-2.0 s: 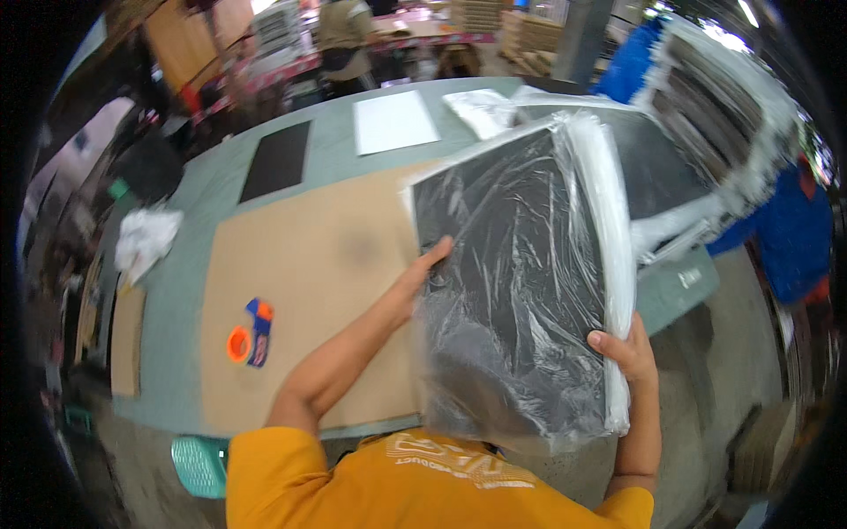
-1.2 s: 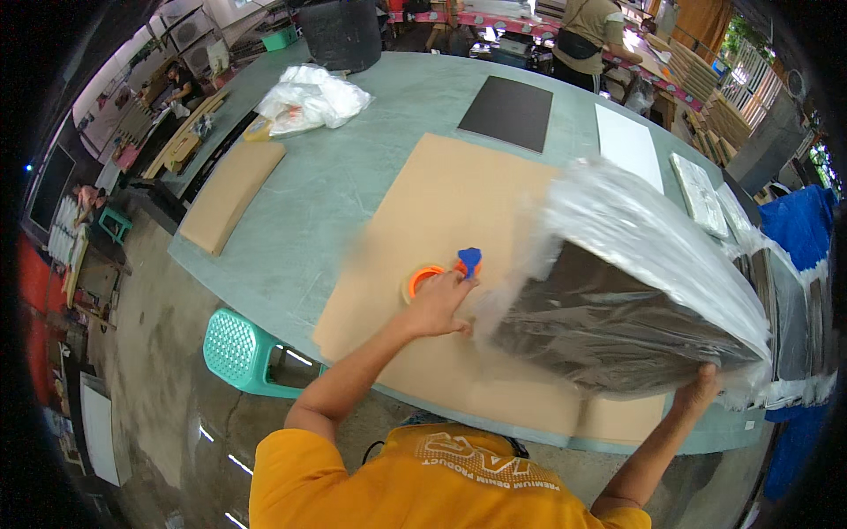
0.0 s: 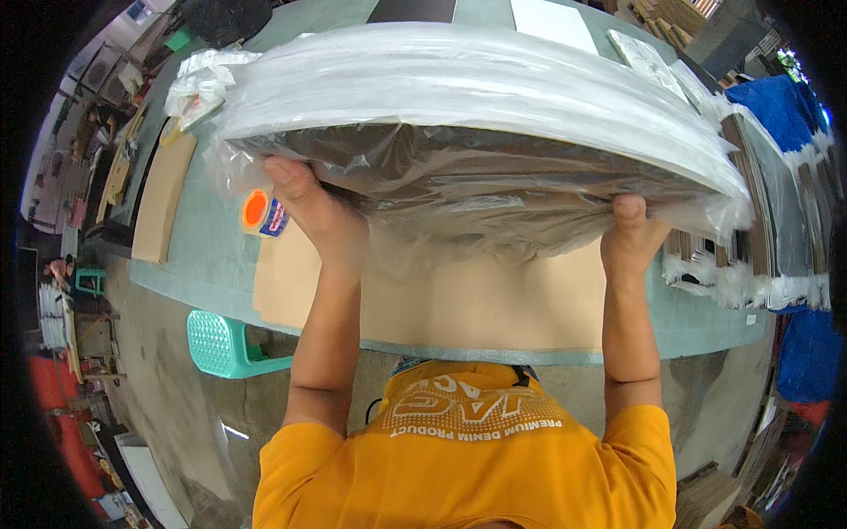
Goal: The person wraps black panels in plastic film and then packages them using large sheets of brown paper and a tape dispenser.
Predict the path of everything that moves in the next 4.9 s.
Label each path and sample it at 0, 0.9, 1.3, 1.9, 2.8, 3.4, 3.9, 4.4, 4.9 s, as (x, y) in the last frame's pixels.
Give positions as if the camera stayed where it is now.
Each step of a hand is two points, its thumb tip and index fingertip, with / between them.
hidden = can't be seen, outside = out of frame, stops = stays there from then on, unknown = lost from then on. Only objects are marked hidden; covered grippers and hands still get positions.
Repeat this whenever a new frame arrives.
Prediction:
stack of black panels in plastic film: (476, 145) (469, 181) (470, 187) (467, 183) (478, 190) (479, 191) (436, 180) (415, 155) (425, 147)
large brown paper sheet: (443, 291) (443, 291) (443, 291) (549, 252) (499, 216) (483, 220) (494, 191) (471, 198) (487, 191)
left hand: (277, 165)/(302, 135) (401, 180)/(395, 206) (395, 177)/(385, 202) (390, 175)/(384, 198) (407, 181)/(390, 204) (413, 179)/(394, 205) (450, 160)/(410, 131) (446, 169)/(403, 137) (452, 171)/(408, 137)
right hand: (609, 203)/(642, 158) (528, 205)/(540, 240) (642, 313)/(642, 311) (638, 337)/(642, 337) (645, 246)/(652, 233) (657, 238)/(660, 238) (473, 198)/(483, 200) (492, 138)/(497, 148) (549, 271)/(546, 286)

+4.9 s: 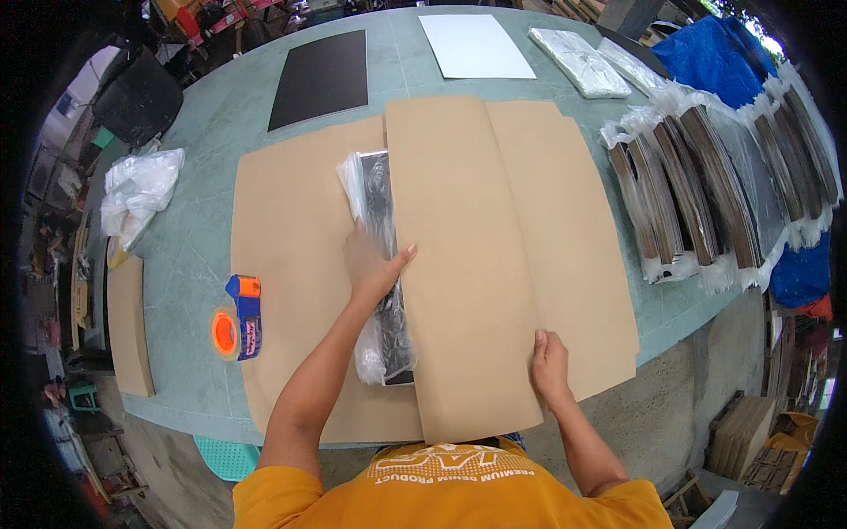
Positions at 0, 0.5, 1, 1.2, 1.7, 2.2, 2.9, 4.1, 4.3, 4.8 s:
stack of black panels in plastic film: (380, 238) (373, 261) (377, 273) (377, 273) (377, 273) hidden hidden hidden hidden hidden
large brown paper sheet: (457, 264) (456, 250) (465, 252) (465, 247) (433, 256) (433, 259) (436, 268) (447, 255) stops
blue and orange tape dispenser: (238, 321) (238, 321) (201, 325) (202, 329) (202, 329) (202, 329) (202, 329) (490, 167) (484, 161) (512, 209)
left hand: (414, 251)/(357, 222) (387, 257)/(343, 228) (236, 344)/(225, 341) (266, 383)/(258, 378) (258, 311)/(262, 308) (497, 286)/(481, 294) (344, 277)/(336, 265) (497, 193)/(483, 164) (495, 184)/(473, 152) (527, 211)/(495, 194)
right hand: (538, 324)/(537, 335) (490, 241)/(496, 213) (489, 241)/(502, 210) unknown

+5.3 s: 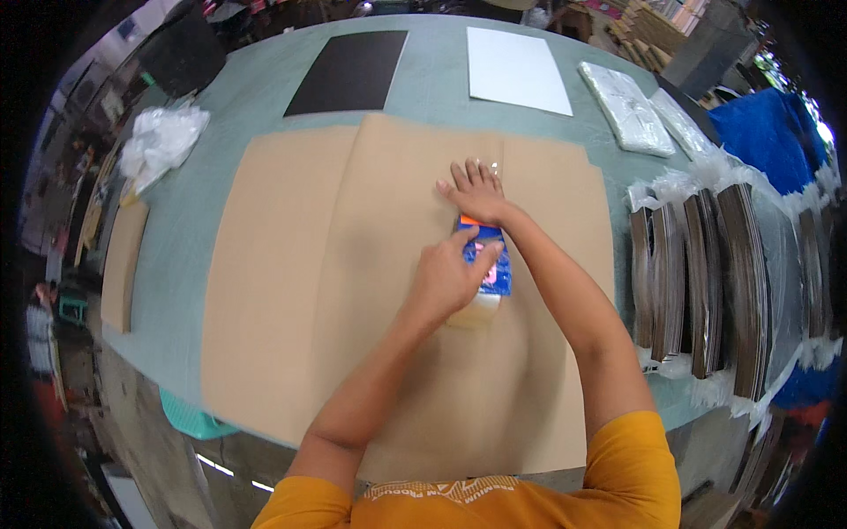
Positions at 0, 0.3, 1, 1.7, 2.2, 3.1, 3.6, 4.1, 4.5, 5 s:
large brown paper sheet: (423, 284) (423, 284) (423, 284) (414, 289) (415, 275) (415, 282) (412, 280) (399, 274) (407, 279) (404, 280)
blue and orange tape dispenser: (484, 264) (462, 349) (303, 468) (241, 334) stops
left hand: (501, 249)/(474, 236) (485, 356)/(454, 325) (352, 452)/(321, 434) (330, 310)/(322, 320) (344, 401)/(337, 387) (408, 378)/(400, 358) (356, 399)/(360, 386) (397, 277)/(397, 247) (362, 406)/(358, 368) (344, 353)/(354, 364)
right hand: (439, 185)/(456, 165) (426, 201)/(452, 160) (435, 208)/(464, 163) (478, 336)/(489, 317) (452, 284)/(463, 249) (477, 397)/(481, 388) (430, 410)/(442, 386) (381, 397)/(392, 371) (383, 395)/(396, 373) (500, 369)/(486, 384)

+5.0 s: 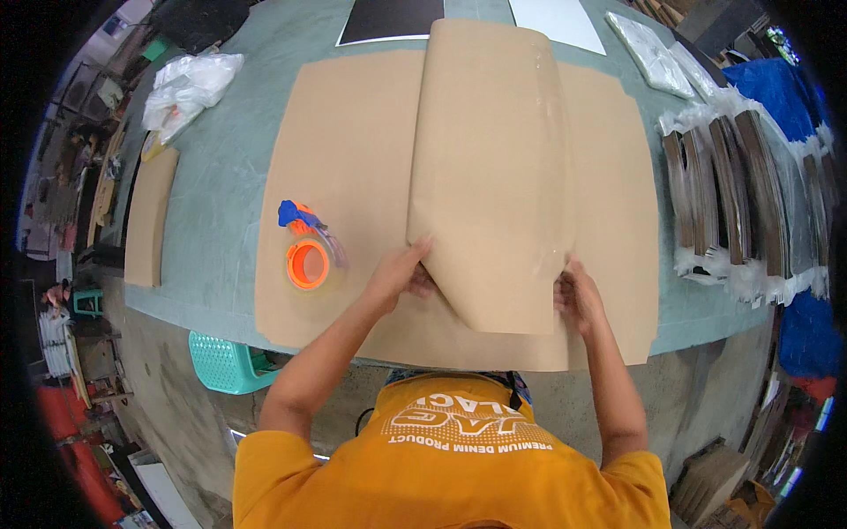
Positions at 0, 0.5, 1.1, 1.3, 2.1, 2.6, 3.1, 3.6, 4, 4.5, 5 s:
blue and orange tape dispenser: (310, 246) (310, 246) (310, 246) (310, 246) (310, 246) (310, 246) (298, 236) (533, 281) (465, 259) (457, 257) (366, 256)
left hand: (429, 249)/(435, 264) (466, 342)/(461, 348) (436, 261)/(461, 230) (429, 260)/(453, 237) (466, 278)/(471, 265) (486, 280)/(466, 262) (345, 229)/(312, 206) (521, 277)/(551, 258) (469, 280)/(480, 244) (465, 269)/(472, 239) (382, 269)/(387, 249)
right hand: (575, 259)/(561, 277) (539, 344)/(530, 353) (534, 269)/(528, 223) (534, 263)/(522, 222) (538, 279)/(533, 235) (530, 286)/(536, 264) (490, 260)/(482, 261) (562, 245)/(531, 236) (567, 241)/(555, 246) (559, 241)/(603, 224) (504, 240)/(519, 209)

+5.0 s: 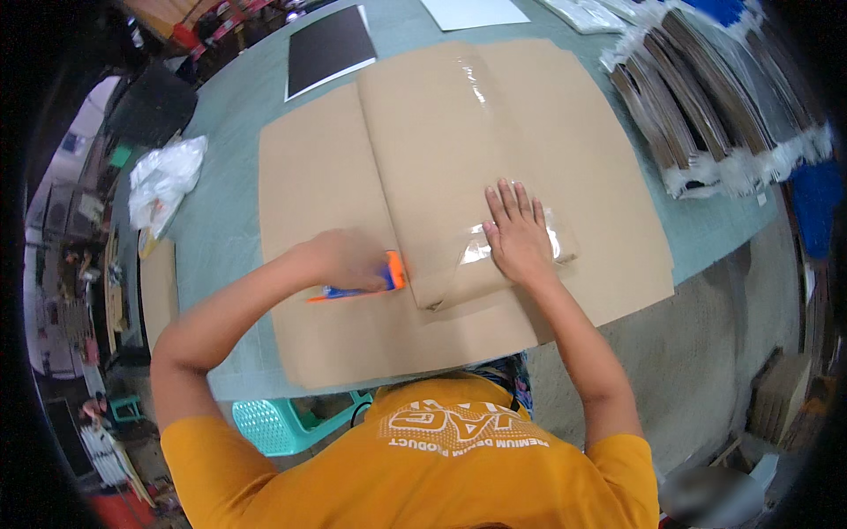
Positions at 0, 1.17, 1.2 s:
large brown paper sheet: (457, 172) (519, 185) (521, 186)
blue and orange tape dispenser: (364, 278) (277, 233) (277, 233)
left hand: (384, 286)/(383, 267) (457, 139)/(439, 127) (464, 144)/(445, 137)
right hand: (489, 223)/(494, 190) (596, 231)/(603, 222) (591, 224)/(599, 215)

